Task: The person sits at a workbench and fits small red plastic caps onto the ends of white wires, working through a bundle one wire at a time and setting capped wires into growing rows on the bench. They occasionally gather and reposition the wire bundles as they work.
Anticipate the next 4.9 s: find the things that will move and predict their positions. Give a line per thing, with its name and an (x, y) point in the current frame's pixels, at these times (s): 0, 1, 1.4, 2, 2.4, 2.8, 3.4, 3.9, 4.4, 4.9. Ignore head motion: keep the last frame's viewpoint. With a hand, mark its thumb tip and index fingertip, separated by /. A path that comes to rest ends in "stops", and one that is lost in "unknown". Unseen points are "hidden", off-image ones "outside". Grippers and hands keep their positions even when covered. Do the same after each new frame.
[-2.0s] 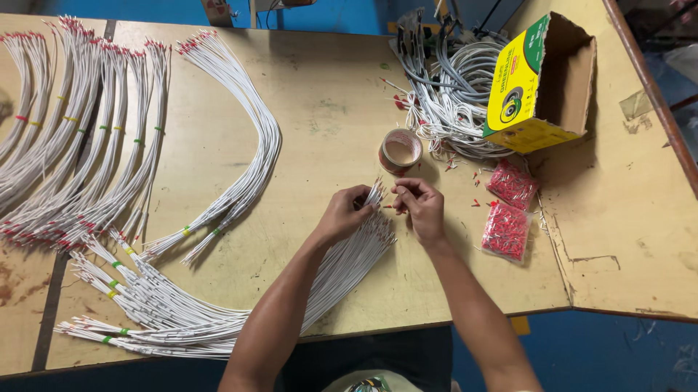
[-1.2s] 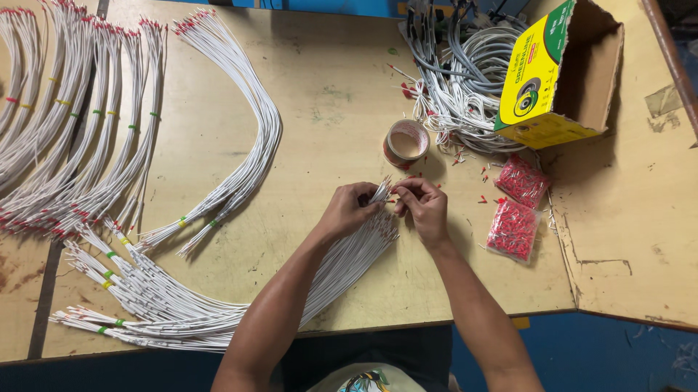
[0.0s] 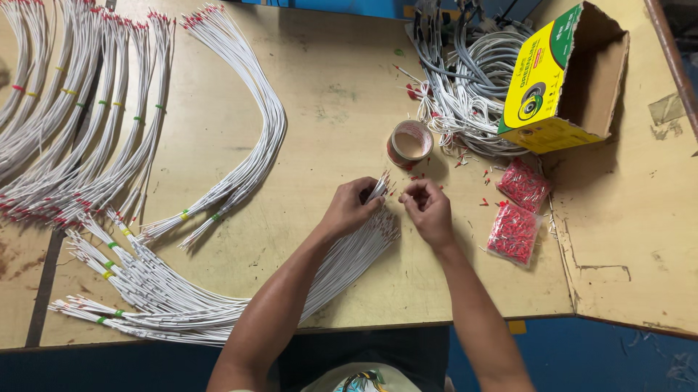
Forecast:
small red plastic cap: hidden hidden hidden hidden (411, 183) (402, 190) (398, 190) hidden hidden hidden
right hand: (402, 195)/(405, 191) (402, 190)/(403, 186) (401, 193)/(399, 185) (408, 189)/(412, 188) (421, 185)/(421, 180) (415, 189)/(414, 185) (406, 194)/(404, 192) (411, 203)/(415, 198) (412, 209)/(416, 208) (414, 194)/(415, 188)

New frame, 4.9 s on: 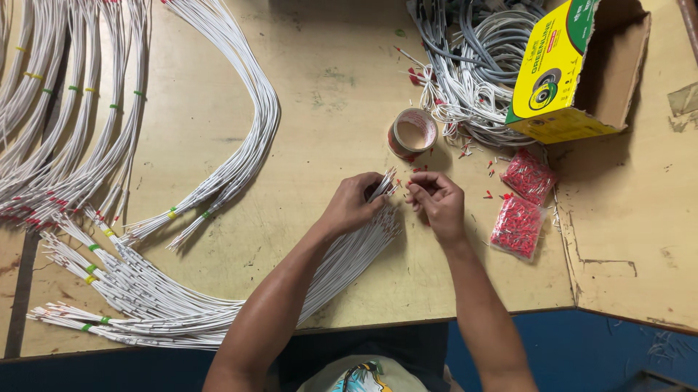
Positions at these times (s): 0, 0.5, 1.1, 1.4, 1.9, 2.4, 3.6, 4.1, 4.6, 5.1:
bundle of white wires: (339, 260) (338, 261) (340, 263) (340, 263) (339, 263) (339, 263) (342, 252) (341, 244) (341, 245) (338, 239)
small red plastic cap: hidden hidden hidden hidden hidden (413, 189) (389, 187) (387, 184) (382, 186) hidden
left hand: (386, 198)/(384, 186) (385, 200)/(379, 194) (383, 202)/(384, 194) (385, 202)/(383, 193) (385, 198)/(382, 188) (389, 198)/(385, 188) (377, 203)/(376, 191) (369, 200)/(367, 187) (369, 201)/(366, 188) (362, 198)/(358, 188)
right hand: (414, 186)/(414, 179) (418, 181)/(417, 179) (414, 183)/(413, 180) (404, 188)/(406, 183) (420, 197)/(423, 194) (411, 190)/(414, 189) (399, 187)/(399, 182) (396, 186)/(394, 181) (384, 190)/(384, 183) (399, 192)/(410, 187)

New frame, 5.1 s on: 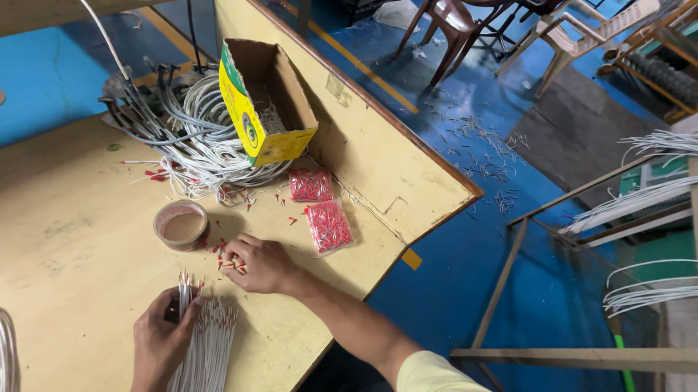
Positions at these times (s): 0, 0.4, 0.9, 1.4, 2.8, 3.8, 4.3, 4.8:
bundle of white wires: (203, 357) (204, 355) (199, 359) (199, 358) (202, 388) stops
left hand: (197, 302)/(188, 296) (198, 303)/(189, 295) (196, 304)/(185, 298) (196, 303)/(183, 299) (210, 294)/(200, 287) (212, 295)/(204, 286) (206, 295)/(201, 287) (204, 292)/(193, 284)
right hand: (224, 271)/(231, 259) (229, 272)/(233, 267) (222, 276)/(227, 267) (219, 275)/(225, 267) (229, 257)/(222, 252) (223, 265)/(219, 261) (232, 250)/(229, 249) (244, 271)/(252, 261)

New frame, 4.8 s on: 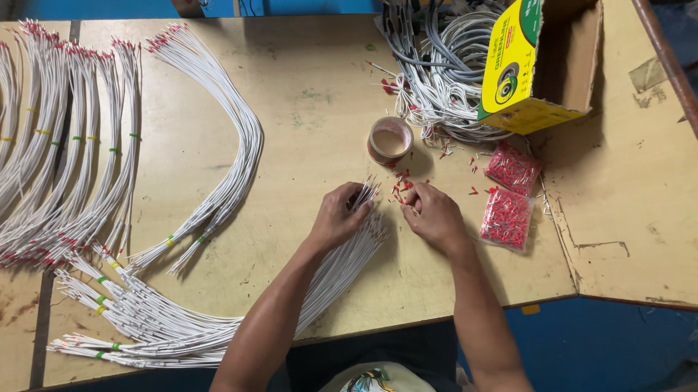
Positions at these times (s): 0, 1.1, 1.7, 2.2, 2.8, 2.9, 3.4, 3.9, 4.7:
right hand: (403, 207)/(414, 203) (401, 187)/(397, 183) (395, 193)/(392, 190) (403, 201)/(409, 199) (401, 188)/(400, 182) (399, 188)/(399, 183) (395, 192)/(395, 187) (403, 195)/(407, 192) (399, 191)/(402, 190)

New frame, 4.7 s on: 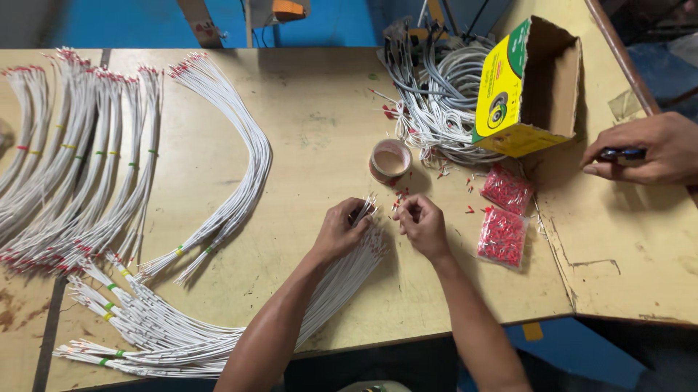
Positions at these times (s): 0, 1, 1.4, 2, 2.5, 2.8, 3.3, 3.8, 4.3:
right hand: (398, 209)/(402, 209) (393, 206)/(390, 201) (391, 208)/(389, 202) (402, 203)/(401, 198) (412, 224)/(423, 223) (411, 215)/(419, 219) (402, 206)/(399, 199) (403, 204)/(398, 199) (391, 204)/(392, 196)

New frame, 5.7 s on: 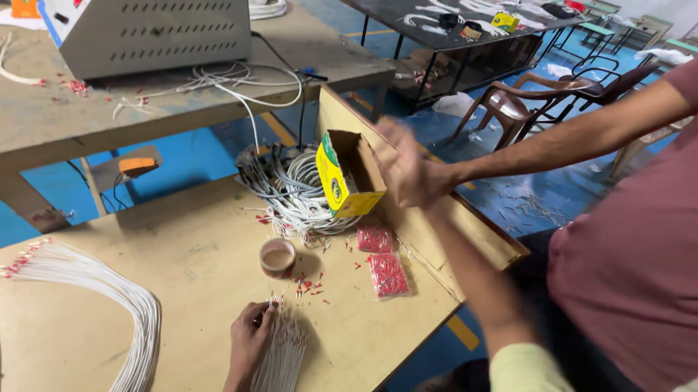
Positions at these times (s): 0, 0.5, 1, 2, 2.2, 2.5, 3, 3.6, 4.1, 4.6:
bundle of white wires: (280, 357) (279, 366) (276, 386) outside outside outside outside outside outside outside
left hand: (272, 306)/(273, 304) (273, 305)/(270, 301) (275, 309)/(273, 308) (282, 314)/(278, 309) (282, 318)/(281, 310) (281, 320)/(281, 311) (281, 317)/(280, 310) (277, 310)/(277, 308) (273, 310)/(273, 306) (268, 313)/(265, 310)
right hand: (377, 150)/(376, 127) (499, 63)/(550, 24) (330, 309)/(335, 297) (300, 286)/(295, 283) (298, 290)/(293, 289) (299, 291)/(293, 288) (298, 292)/(292, 288) (307, 281)/(307, 279) (301, 292)/(306, 289) (299, 289)/(304, 287)

